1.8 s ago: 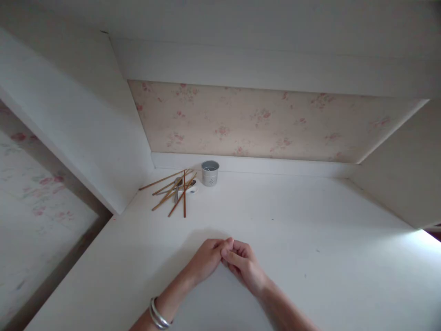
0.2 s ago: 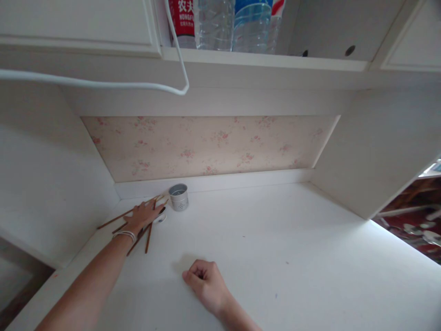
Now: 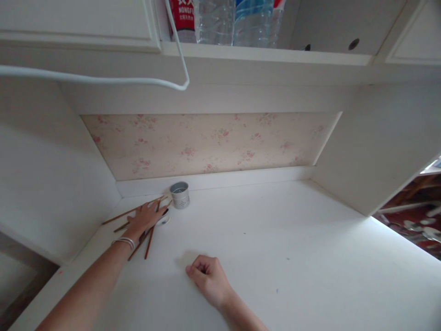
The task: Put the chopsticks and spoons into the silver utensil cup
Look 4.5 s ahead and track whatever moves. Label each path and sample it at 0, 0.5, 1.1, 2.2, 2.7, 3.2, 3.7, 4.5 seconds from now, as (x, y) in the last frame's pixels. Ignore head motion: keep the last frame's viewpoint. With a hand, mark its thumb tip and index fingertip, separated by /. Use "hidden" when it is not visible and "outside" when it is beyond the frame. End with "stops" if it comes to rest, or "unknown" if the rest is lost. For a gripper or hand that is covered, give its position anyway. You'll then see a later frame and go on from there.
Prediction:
silver utensil cup: (180, 195) (180, 195) (180, 195) (180, 195) (180, 195) (180, 195) (178, 195) (203, 231)
reddish-brown wooden chopstick: (152, 233) (138, 296) (127, 296) (131, 290) stops
brown wooden chopstick: (141, 243) (120, 311) hidden (117, 302) stops
brown wooden chopstick: (131, 211) (131, 211) (131, 211) (147, 231) (145, 244) (139, 245) stops
golden-brown wooden chopstick: (123, 226) (118, 258) (112, 263) (122, 256) stops
large metal spoon: hidden (127, 299) (114, 302) (121, 289) stops
slim metal spoon: (164, 211) (162, 256) (156, 268) (149, 266) stops
white ceramic spoon: (163, 220) (158, 272) (149, 287) stops
left hand: (166, 206)/(159, 200) (168, 245)/(164, 230) (166, 255)/(165, 241) (155, 230)/(159, 231) (153, 239)/(156, 236) (202, 293)/(201, 306) (203, 293)/(194, 311) (206, 292)/(202, 309)
right hand: (186, 266)/(193, 278) (185, 270)/(190, 283) (185, 270)/(191, 282) (187, 268)/(192, 279) (186, 270)/(192, 282) (203, 248)/(205, 261) (173, 205)/(179, 194) (209, 242)/(208, 236)

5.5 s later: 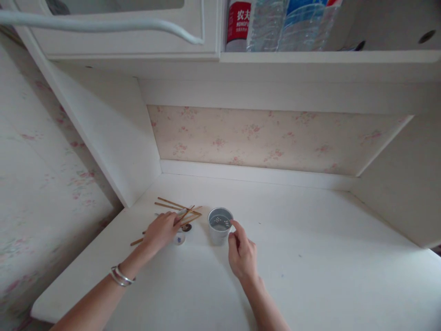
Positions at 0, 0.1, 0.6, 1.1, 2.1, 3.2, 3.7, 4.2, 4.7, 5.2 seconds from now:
reddish-brown wooden chopstick: (176, 223) (176, 222) (177, 214) (207, 175) (222, 202) (225, 204) stops
light wooden chopstick: (168, 221) (168, 221) (168, 221) (168, 221) (168, 221) (168, 221) (169, 216) (196, 190) (236, 204) (228, 206)
left hand: (181, 221)/(178, 225) (182, 222)/(179, 226) (185, 202)/(186, 205) (210, 169)/(210, 172) (224, 201)/(225, 204) (222, 242)/(213, 208) (221, 242)/(214, 210) unknown
right hand: (233, 234)/(229, 223) (239, 230)/(237, 221) (243, 224)/(242, 218) (242, 223)/(241, 218) (241, 223)/(240, 219) (172, 216)/(170, 219) (173, 218)/(170, 216) (191, 188)/(192, 181) (233, 201)/(232, 202) (227, 207)/(224, 210)

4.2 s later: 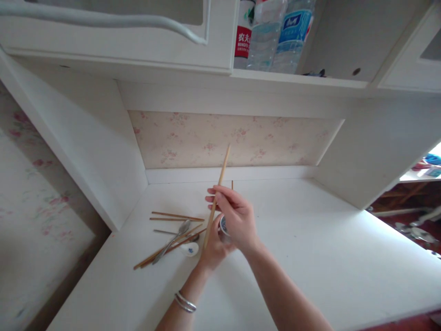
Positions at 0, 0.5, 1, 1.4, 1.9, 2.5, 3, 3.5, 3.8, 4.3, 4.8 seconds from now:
light wooden chopstick: (217, 196) (243, 203) (236, 206) stops
brown wooden chopstick: (170, 248) (170, 248) (170, 248) (170, 248) (170, 248) (173, 247) (180, 245) (197, 196) (230, 189) (232, 205) (236, 208)
right hand: (220, 195)/(216, 188) (243, 201)/(240, 202) (237, 208)/(232, 211) (240, 232)/(241, 209) (234, 240)/(234, 219) (234, 240)/(234, 219) (234, 240)/(234, 218) (234, 242)/(235, 218) stops

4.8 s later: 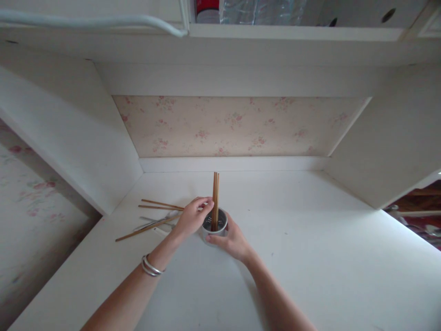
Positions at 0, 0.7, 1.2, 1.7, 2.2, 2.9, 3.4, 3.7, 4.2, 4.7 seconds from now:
reddish-brown wooden chopstick: (214, 200) (213, 202) (214, 204) (211, 209) (208, 214) (214, 203) (213, 203) (217, 203) stops
light wooden chopstick: (217, 201) (215, 202) (217, 204) (214, 210) (211, 216) (216, 204) (216, 204) (219, 204) stops
brown wooden chopstick: (215, 200) (209, 202) (209, 204) (206, 208) (202, 214) (209, 203) (209, 202) (214, 203) (217, 203) (220, 201)
tan wooden chopstick: (150, 227) (150, 227) (150, 227) (142, 222) (203, 179) (220, 201) (219, 201) (222, 202) stops
brown wooden chopstick: (166, 204) (166, 204) (166, 204) (166, 204) (166, 204) (166, 204) (166, 204) (166, 204) (166, 204) (167, 194)
left hand: (214, 203)/(214, 200) (223, 239)/(216, 210) (223, 242)/(214, 211) unknown
right hand: (207, 239)/(214, 209) (229, 225)/(237, 195) (147, 233)/(151, 231) (146, 223)/(147, 222) (198, 185)/(212, 164) (218, 200)/(217, 203) (225, 207)/(217, 205) (227, 210)/(215, 211) (227, 210)/(217, 214) (228, 209)/(218, 213)

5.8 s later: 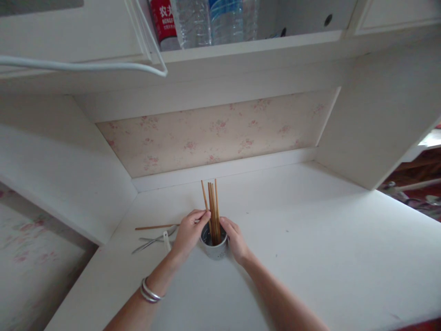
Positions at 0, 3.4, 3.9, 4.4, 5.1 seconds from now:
brown wooden chopstick: (207, 208) hidden (213, 215) stops
golden-brown wooden chopstick: (161, 226) (157, 207) (223, 202) (220, 211) (222, 211)
right hand: (221, 218)/(214, 226) (138, 199)/(145, 190) (213, 197)/(215, 195) (213, 210)/(213, 212) (220, 220)/(211, 225)

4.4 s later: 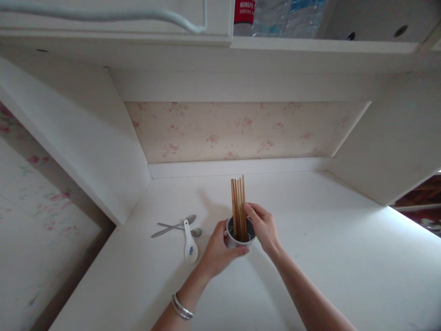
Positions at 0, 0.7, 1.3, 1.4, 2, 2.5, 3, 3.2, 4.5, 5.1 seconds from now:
brown wooden chopstick: (234, 210) (237, 208) (238, 209) (237, 209) (237, 208) (237, 208) (236, 202) stops
large metal spoon: (174, 226) (174, 226) (175, 226) (175, 225) (165, 193) (223, 206) (231, 220) stops
left hand: (248, 250)/(236, 221) (248, 252)/(238, 221) (178, 227)/(178, 227) (178, 228)/(178, 230) (174, 198)/(168, 197) (231, 203)/(227, 204) (239, 218)/(232, 214) (244, 230)/(234, 213) (239, 243)/(230, 216) (236, 241)/(229, 215)
right hand: (247, 205)/(242, 206) (250, 215)/(238, 219) (251, 214)/(238, 218) (251, 214)/(238, 218) (251, 214)/(238, 218) (251, 214)/(237, 217) (251, 214)/(238, 216) (251, 214)/(239, 219) (196, 229)/(196, 225) (194, 226)/(193, 222)

